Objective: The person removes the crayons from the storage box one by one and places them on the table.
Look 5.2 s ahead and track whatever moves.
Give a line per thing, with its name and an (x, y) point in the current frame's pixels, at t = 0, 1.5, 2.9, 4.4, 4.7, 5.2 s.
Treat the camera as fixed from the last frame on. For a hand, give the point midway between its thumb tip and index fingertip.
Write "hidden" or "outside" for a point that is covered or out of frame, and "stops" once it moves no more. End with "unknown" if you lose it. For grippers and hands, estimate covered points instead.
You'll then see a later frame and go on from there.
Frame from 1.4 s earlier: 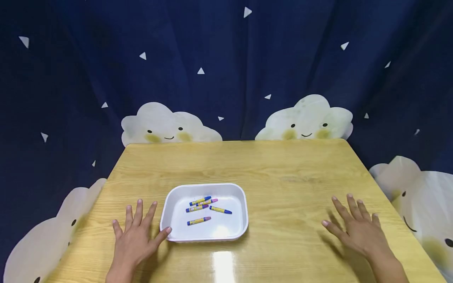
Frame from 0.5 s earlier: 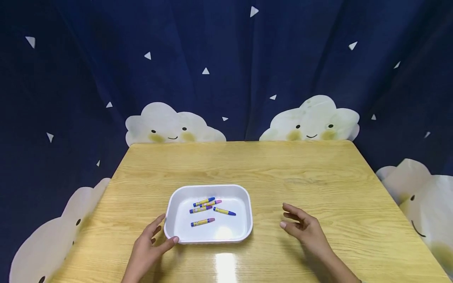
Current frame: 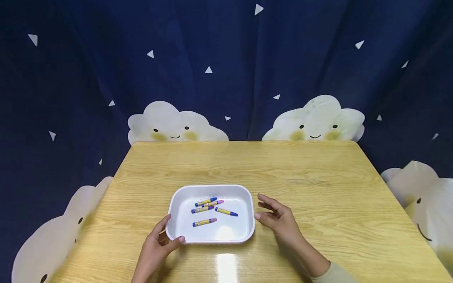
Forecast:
dark blue crayon in yellow wrapper: (226, 211) (226, 211) (216, 213) (263, 192) (268, 186) (268, 179)
right hand: (258, 205) (224, 205) (219, 213) (264, 192) (269, 187) (270, 179)

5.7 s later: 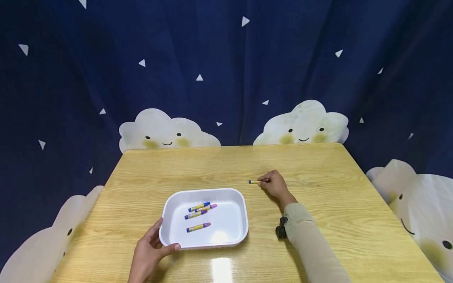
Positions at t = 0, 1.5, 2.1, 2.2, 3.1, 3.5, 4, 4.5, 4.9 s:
pink crayon in yellow wrapper: (207, 208) (207, 208) (207, 208) (206, 208) (204, 211) (209, 211) (229, 200) (248, 194) (256, 191)
right hand: (261, 180) (214, 204) (211, 207) (211, 209) (211, 210) (215, 209) (235, 199) (254, 194) (262, 191)

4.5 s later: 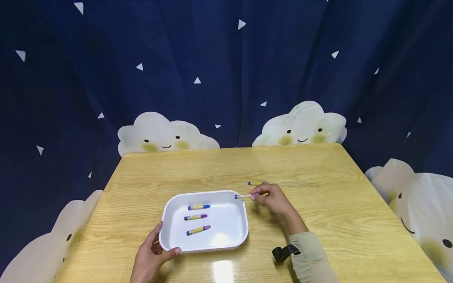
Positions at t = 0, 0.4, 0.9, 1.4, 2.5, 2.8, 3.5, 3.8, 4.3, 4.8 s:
pink crayon in yellow wrapper: (247, 196) (255, 192) (260, 190) stops
right hand: (254, 195) (261, 192) (266, 190) (266, 189) (235, 195) (221, 203) (203, 217) (201, 224) (204, 232) (204, 227)

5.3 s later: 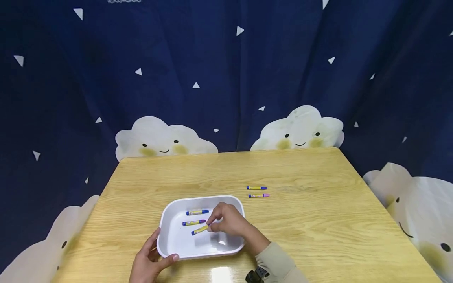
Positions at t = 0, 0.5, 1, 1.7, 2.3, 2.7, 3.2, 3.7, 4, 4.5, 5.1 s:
mauve crayon in yellow wrapper: (204, 229) (224, 222) (245, 213) (263, 205) stops
right hand: (211, 228) (230, 220) (250, 211) (268, 204) (267, 203) (266, 203) (257, 200) (242, 199) (232, 200) (213, 207) (202, 215)

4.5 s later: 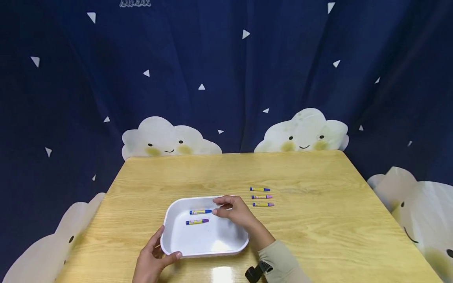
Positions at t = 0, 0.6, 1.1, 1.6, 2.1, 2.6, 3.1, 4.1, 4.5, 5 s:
dark purple crayon in yellow wrapper: (197, 222) (197, 222) (197, 222) (198, 221) (203, 219) (210, 222) (224, 215) (254, 209) (263, 209) (264, 213)
right hand: (216, 206) (206, 214) (202, 221) (204, 221) (210, 218) (217, 220) (230, 216) (261, 211) (269, 211) (271, 213)

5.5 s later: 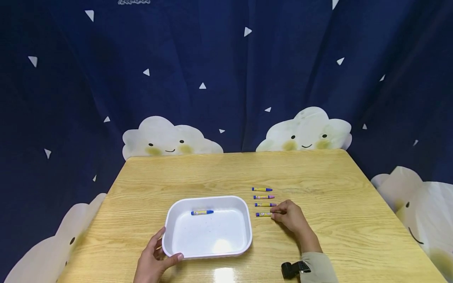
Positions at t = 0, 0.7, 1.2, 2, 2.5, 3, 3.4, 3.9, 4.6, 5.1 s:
bright blue crayon in yellow wrapper: (202, 212) (202, 212) (202, 212) (202, 212) (202, 212) (202, 214) (201, 217) (200, 218) (208, 218) (220, 218)
right hand: (273, 213) (249, 199) (230, 202) (210, 213) (206, 217) (208, 215) (207, 220) (208, 218) (215, 215) (227, 217)

